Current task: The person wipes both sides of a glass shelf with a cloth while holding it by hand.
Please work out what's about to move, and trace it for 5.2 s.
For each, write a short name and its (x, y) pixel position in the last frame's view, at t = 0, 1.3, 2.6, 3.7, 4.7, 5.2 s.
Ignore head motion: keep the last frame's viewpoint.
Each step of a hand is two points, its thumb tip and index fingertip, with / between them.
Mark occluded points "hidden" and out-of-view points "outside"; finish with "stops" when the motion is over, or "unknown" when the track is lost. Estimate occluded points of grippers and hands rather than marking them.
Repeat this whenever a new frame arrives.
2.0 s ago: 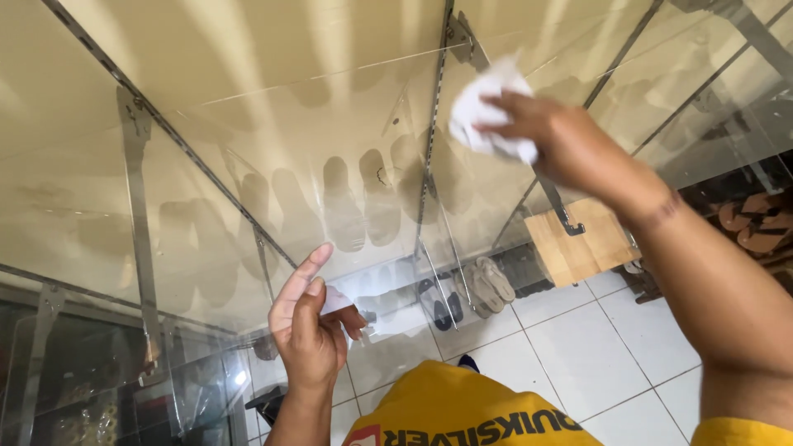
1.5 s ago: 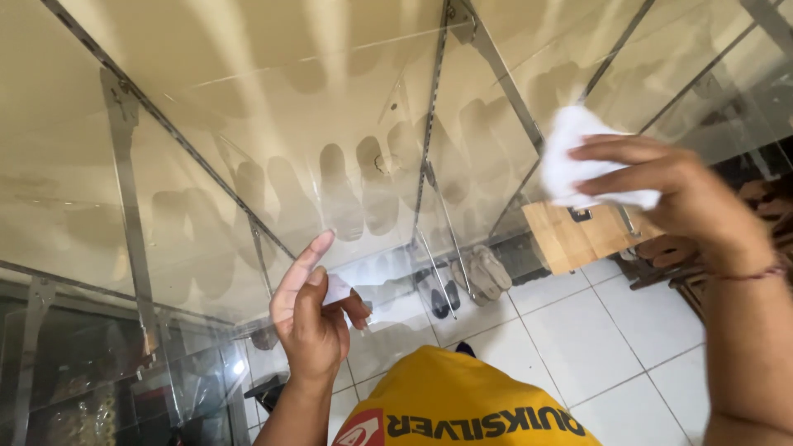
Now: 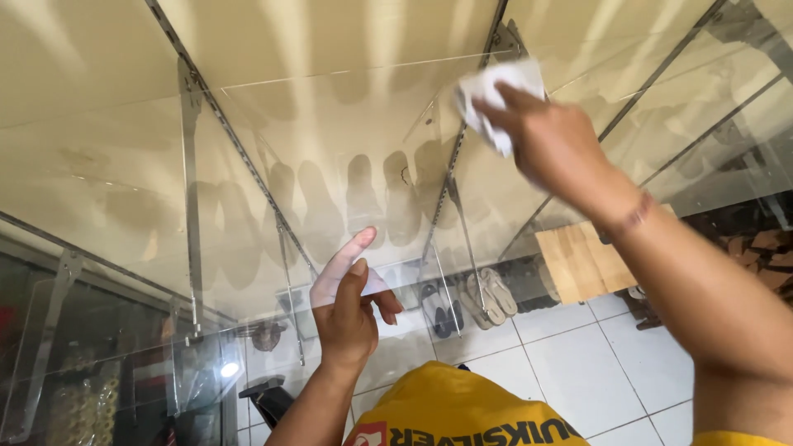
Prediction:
white cleaning cloth: (499, 102) (561, 193) (351, 100) (384, 165) (454, 104) (401, 213)
left hand: (359, 265)/(373, 233) (356, 264)/(372, 234) (353, 266)/(371, 233) (330, 259)/(371, 233) stops
right hand: (523, 118)/(476, 102) (614, 220)/(544, 197) (369, 123)/(343, 105) (409, 184)/(360, 170) (465, 119)/(432, 99) (441, 233)/(380, 226)

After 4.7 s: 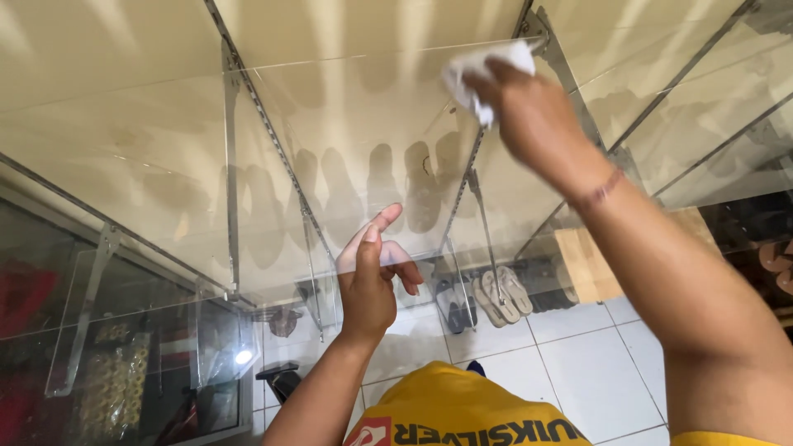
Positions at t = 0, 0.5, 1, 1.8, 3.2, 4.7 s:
white cleaning cloth: (487, 78) (434, 184) (440, 163) (583, 134) (708, 138) (511, 194)
left hand: (368, 230)/(397, 209) (365, 231)/(396, 209) (368, 230)/(398, 209) (366, 235)/(394, 215) (368, 238)/(395, 216) (216, 299)/(266, 251)
right hand: (498, 93)/(465, 73) (473, 204)/(414, 196) (476, 183)/(415, 174) (618, 169)/(563, 149) (720, 174)/(683, 147) (519, 224)/(492, 199)

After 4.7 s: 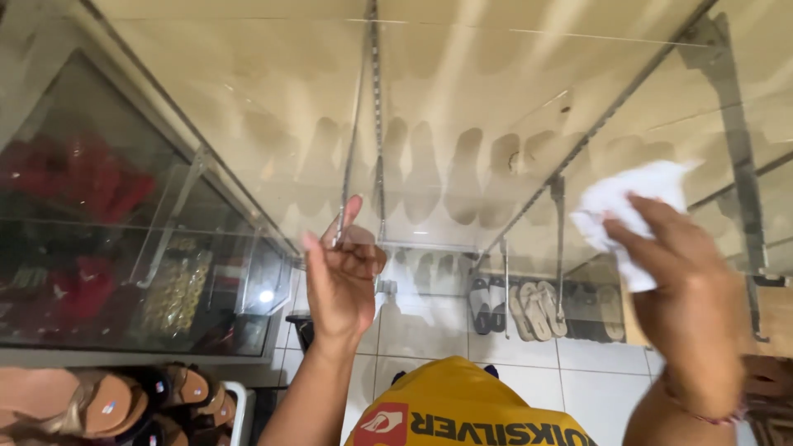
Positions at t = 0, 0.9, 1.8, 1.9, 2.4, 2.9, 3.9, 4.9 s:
white cleaning cloth: (629, 216) (660, 198) (356, 86) (374, 158) (631, 165) (511, 67) (365, 134) (451, 106)
left hand: (305, 238)/(354, 205) (328, 211)/(351, 194) (328, 204)/(367, 196) (324, 195)/(372, 205) (370, 224)/(388, 199) (371, 219)/(386, 183) (349, 206)/(378, 198) (364, 218)/(378, 184)
right hand: (625, 248)/(609, 215) (672, 234)/(638, 203) (380, 114)/(336, 93) (410, 191)/(350, 170) (635, 196)/(609, 153) (542, 84)/(497, 59) (397, 158)/(337, 151) (468, 135)/(430, 101)

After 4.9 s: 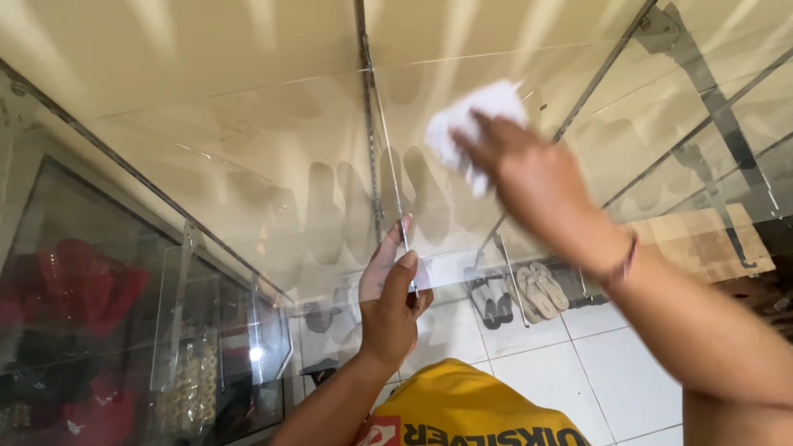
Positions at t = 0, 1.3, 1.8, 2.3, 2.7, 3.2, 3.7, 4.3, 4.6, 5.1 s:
white cleaning cloth: (476, 130) (541, 216) (512, 207) (662, 100) (498, 144) (683, 86) (725, 166) (433, 81) (428, 207) (708, 193)
left hand: (408, 259)/(408, 219) (400, 257)/(403, 222) (397, 257)/(403, 224) (399, 260)/(404, 226) (395, 260)/(403, 228) (394, 264)/(401, 229) (389, 264)/(398, 228) (392, 259)/(400, 227) (378, 246)/(408, 236) (394, 256)/(404, 223)
right hand: (498, 155)/(453, 130) (571, 244)/(524, 220) (526, 245)/(495, 214) (667, 122)/(631, 92) (531, 175)/(482, 152) (710, 126)/(668, 89) (734, 193)/(708, 172) (439, 105)/(412, 80) (460, 256)/(411, 228) (724, 226)/(696, 187)

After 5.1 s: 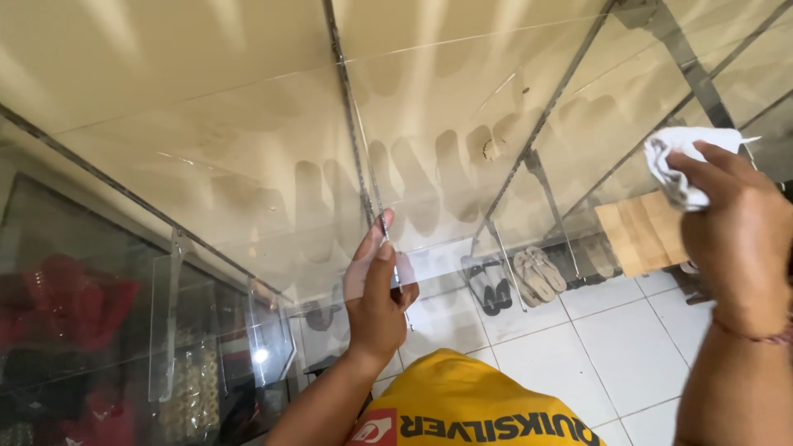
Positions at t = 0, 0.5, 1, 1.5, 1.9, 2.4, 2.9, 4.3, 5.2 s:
white cleaning cloth: (689, 161) (463, 83) (392, 181) (437, 222) (667, 148) (527, 104) (384, 190) (537, 215) (717, 158)
left hand: (382, 246)/(390, 213) (378, 243)/(390, 210) (355, 242)/(385, 217) (378, 246)/(386, 222) (385, 255)/(380, 219) (382, 258)/(379, 223) (380, 262)/(381, 222) (362, 277)/(362, 234) (353, 279)/(363, 237)
right hand: (706, 193)/(677, 156) (484, 100)/(444, 77) (436, 228)/(380, 199) (478, 263)/(422, 240) (671, 175)/(640, 143) (540, 120)/(512, 104) (413, 220)/(369, 198) (559, 271)/(517, 245) (769, 201)/(701, 171)

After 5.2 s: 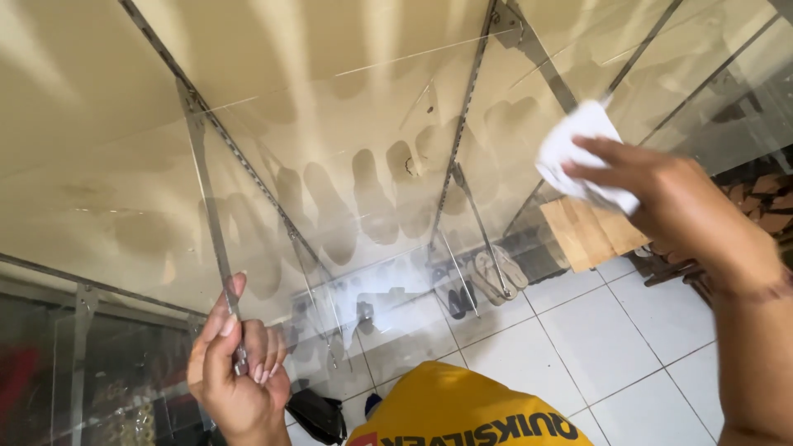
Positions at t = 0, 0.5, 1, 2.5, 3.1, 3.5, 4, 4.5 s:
white cleaning cloth: (582, 156) (516, 73) (415, 116) (498, 166) (531, 103) (569, 176) (511, 66) (551, 194)
left hand: (229, 327)/(245, 279) (231, 317)/(248, 272) (229, 319)/(242, 273) (219, 319)/(236, 272) (230, 321)/(244, 270) (225, 315)/(243, 268) (232, 312)/(246, 265) (233, 308)/(246, 263)
right hand: (635, 192)/(568, 171) (549, 93)/(495, 70) (460, 133)/(403, 127) (507, 176)/(497, 151) (546, 122)/(531, 97) (586, 189)/(563, 164) (527, 83)/(511, 65) (565, 215)/(549, 183)

